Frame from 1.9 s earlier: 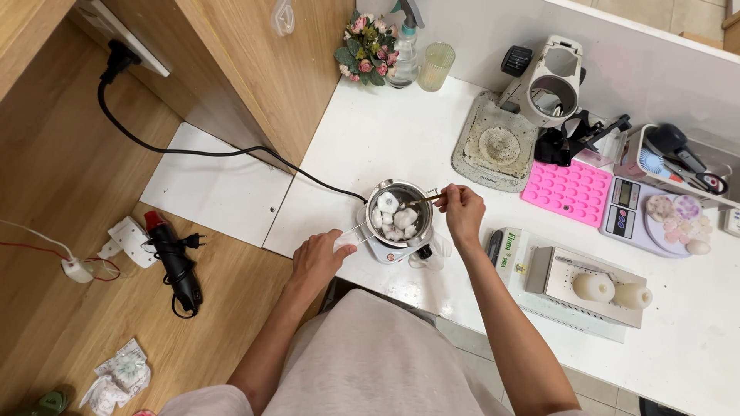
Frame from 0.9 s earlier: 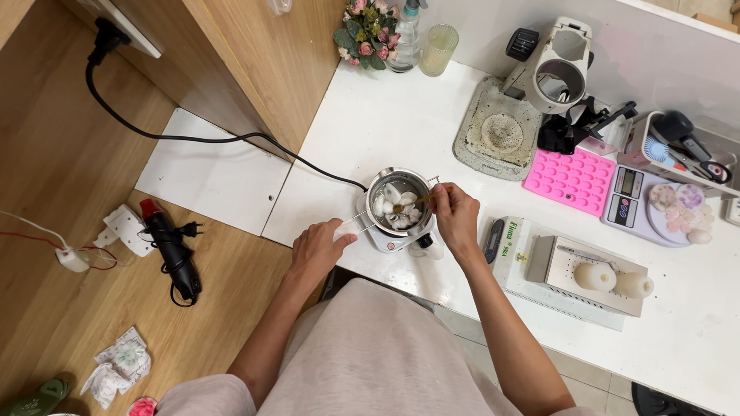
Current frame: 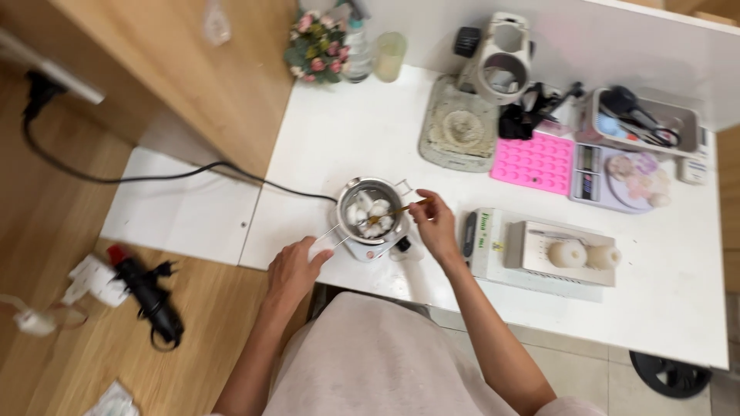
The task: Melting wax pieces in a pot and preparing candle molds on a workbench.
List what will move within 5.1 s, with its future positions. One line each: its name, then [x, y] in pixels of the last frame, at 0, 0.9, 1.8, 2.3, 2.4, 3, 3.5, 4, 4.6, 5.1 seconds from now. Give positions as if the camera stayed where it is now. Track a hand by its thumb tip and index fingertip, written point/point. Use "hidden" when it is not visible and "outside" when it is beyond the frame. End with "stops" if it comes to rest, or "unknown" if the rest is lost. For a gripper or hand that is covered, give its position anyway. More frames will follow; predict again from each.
small gold spoon: [392, 213] [407, 198] stops
metal tweezers: [553, 235] hidden [405, 222] [370, 213] [371, 213] [379, 198] [383, 211] [386, 213] [392, 218] [388, 219]
right hand: [415, 202]/[415, 194] [551, 222]/[552, 221] [427, 219]/[414, 214] [390, 217]/[380, 209] [389, 217]/[378, 207] [395, 200]/[391, 204] [391, 219]/[387, 217] [394, 220]/[391, 218] [399, 230]/[397, 226] [397, 234]/[394, 231]

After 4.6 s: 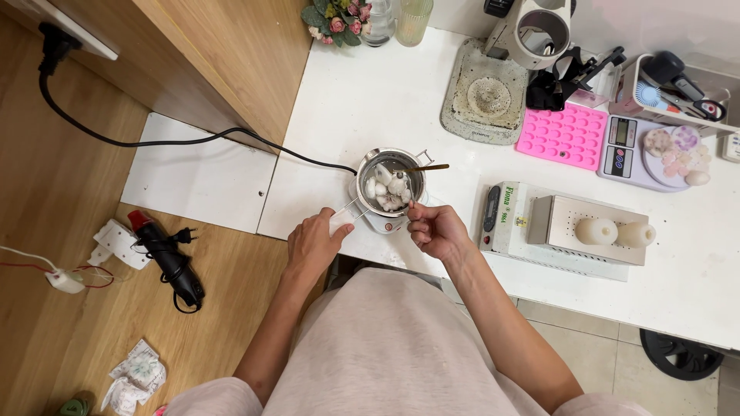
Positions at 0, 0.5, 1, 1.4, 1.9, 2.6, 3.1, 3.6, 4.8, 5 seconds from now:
small gold spoon: [425, 168] [425, 168] [425, 168] [425, 168] [425, 168] [425, 168] [425, 168] [410, 172] [413, 199] [413, 183]
metal tweezers: [409, 195] [405, 196] [462, 184] [672, 162] [591, 189] [604, 197] [566, 189] [430, 168] [436, 185] [432, 174]
small metal wick tab: [399, 176] [395, 180] [480, 177] [535, 176] [593, 174] [573, 163] stops
left hand: [351, 227]/[331, 217] [352, 224]/[332, 214] [353, 225]/[334, 209] [349, 219]/[327, 200] [352, 222]/[327, 210] [359, 216]/[333, 207] [348, 213]/[326, 200] [351, 220]/[335, 213] [348, 221]/[333, 227] [346, 221]/[333, 226]
right hand: [416, 208]/[414, 204] [413, 212]/[410, 209] [466, 210]/[469, 207] [683, 169]/[686, 176] [597, 198]/[596, 200] [617, 201]/[611, 200] [577, 205]/[571, 199] [418, 174]/[421, 177] [437, 189]/[439, 194] [432, 177]/[434, 177]

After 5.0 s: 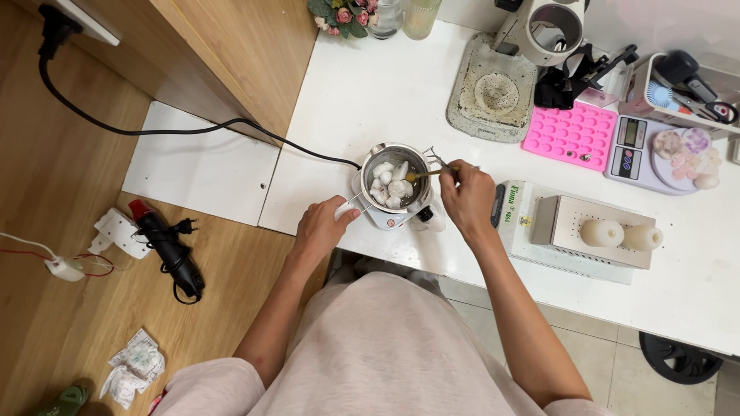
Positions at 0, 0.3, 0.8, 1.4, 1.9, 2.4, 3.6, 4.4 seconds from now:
metal tweezers: [445, 166] [424, 174] [471, 199] [473, 200] [443, 168] [428, 173] [425, 184] [434, 177]
right hand: [446, 169]/[447, 170] [431, 175]/[432, 172] [448, 206]/[443, 207] [448, 209]/[450, 195] [448, 167]/[445, 165] [432, 175]/[426, 166] [430, 185]/[426, 176] [442, 175]/[438, 172]

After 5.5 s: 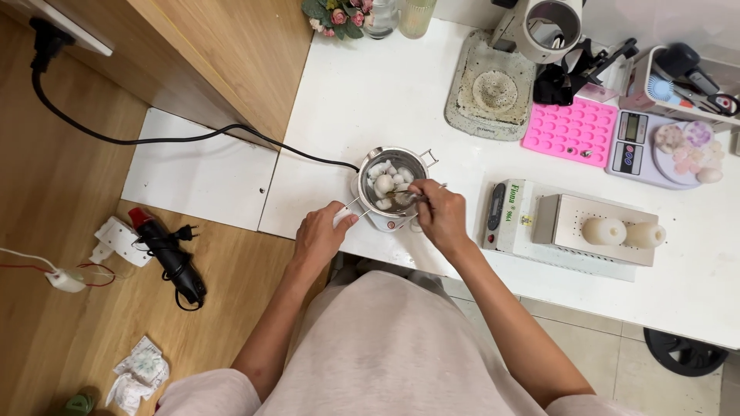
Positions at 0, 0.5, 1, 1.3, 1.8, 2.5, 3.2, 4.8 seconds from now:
small gold spoon: [400, 193] [399, 198] [398, 196] [398, 198] [389, 201] [423, 170] [409, 189] [433, 203]
metal tweezers: [414, 194] [410, 200] [414, 199] [418, 194] [418, 208] [449, 162] [423, 184] [623, 259]
left hand: [356, 216]/[343, 209] [357, 216]/[344, 210] [356, 217]/[342, 209] [357, 217]/[343, 211] [356, 218]/[343, 212] [356, 217]/[343, 211] [355, 218]/[342, 212] [343, 234]/[317, 228]
right hand: [419, 194]/[413, 187] [412, 198]/[407, 190] [418, 197]/[411, 188] [420, 194]/[412, 186] [411, 201]/[406, 199] [445, 160]/[445, 161] [424, 184]/[423, 181] [628, 261]/[628, 263]

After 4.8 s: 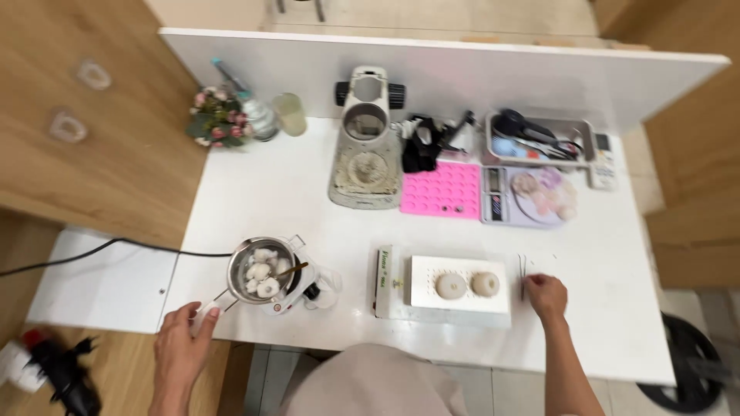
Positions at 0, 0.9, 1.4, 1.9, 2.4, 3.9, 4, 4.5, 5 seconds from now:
round white four-hole silicone mold: hidden outside outside outside outside [376, 297] [377, 304] [404, 295] [439, 278]
small cream cylindrical candle mold: [450, 285] [450, 285] [450, 285] [450, 285] [450, 285] [450, 285] [450, 285] [473, 301] [559, 363]
left hand: [212, 309]/[192, 307] outside outside outside outside [349, 286]/[361, 288] [354, 289]/[364, 292] [386, 286]/[393, 281] [433, 271]/[430, 261]
right hand: [524, 279]/[526, 280] [335, 173]/[331, 169] outside outside outside [481, 339]/[515, 322] [452, 322]/[486, 310] [455, 307]/[487, 304] [542, 361]/[577, 366]

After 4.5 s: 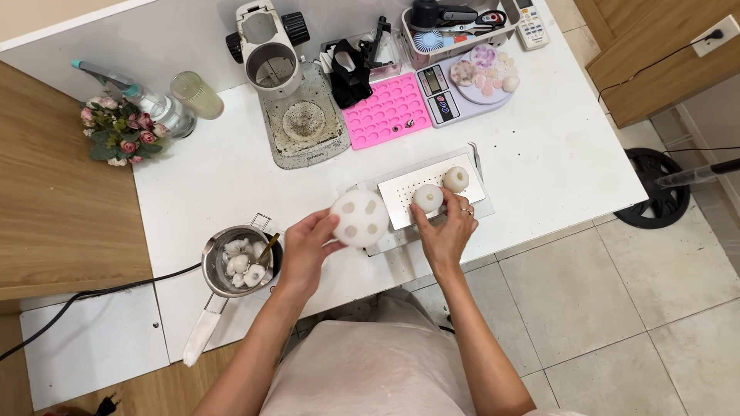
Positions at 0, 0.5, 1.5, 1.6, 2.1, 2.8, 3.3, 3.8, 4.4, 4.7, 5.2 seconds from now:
steel melting pot with white handle: [239, 261] [239, 261] [239, 261] [239, 261] [239, 261] [239, 261] [239, 261] [239, 261] [239, 261] [227, 254] [244, 229]
small gold spoon: [268, 247] [268, 247] [268, 247] [268, 247] [268, 247] [268, 247] [268, 247] [268, 247] [268, 247] [248, 247] [265, 234]
round white four-hole silicone mold: [360, 218] [392, 192] [390, 192] [390, 187] [392, 189] [411, 185] [415, 189] [406, 181] stops
small cream cylindrical candle mold: [428, 198] [526, 215] [516, 171] stops
small cream cylindrical candle mold: [456, 179] [456, 179] [456, 179] [456, 179] [446, 172] [547, 157] [566, 172] [545, 170] stops
left hand: [334, 215]/[343, 210] [379, 186]/[375, 180] [400, 215]/[381, 158] [400, 215]/[382, 159] [401, 215]/[385, 161] [422, 210]/[406, 156] [428, 214]/[409, 157] [349, 223]/[311, 183] [180, 307]/[162, 306] [202, 308]/[208, 322] [213, 279]/[224, 303]
right hand: [411, 209]/[439, 193] [508, 220]/[538, 209] [489, 187]/[529, 150] [458, 193]/[488, 146] [439, 195]/[445, 160] [529, 172]/[552, 147] [551, 177]/[576, 168] [552, 197]/[588, 182] [351, 235]/[352, 217] [252, 232]/[258, 216] [276, 223]/[273, 221]

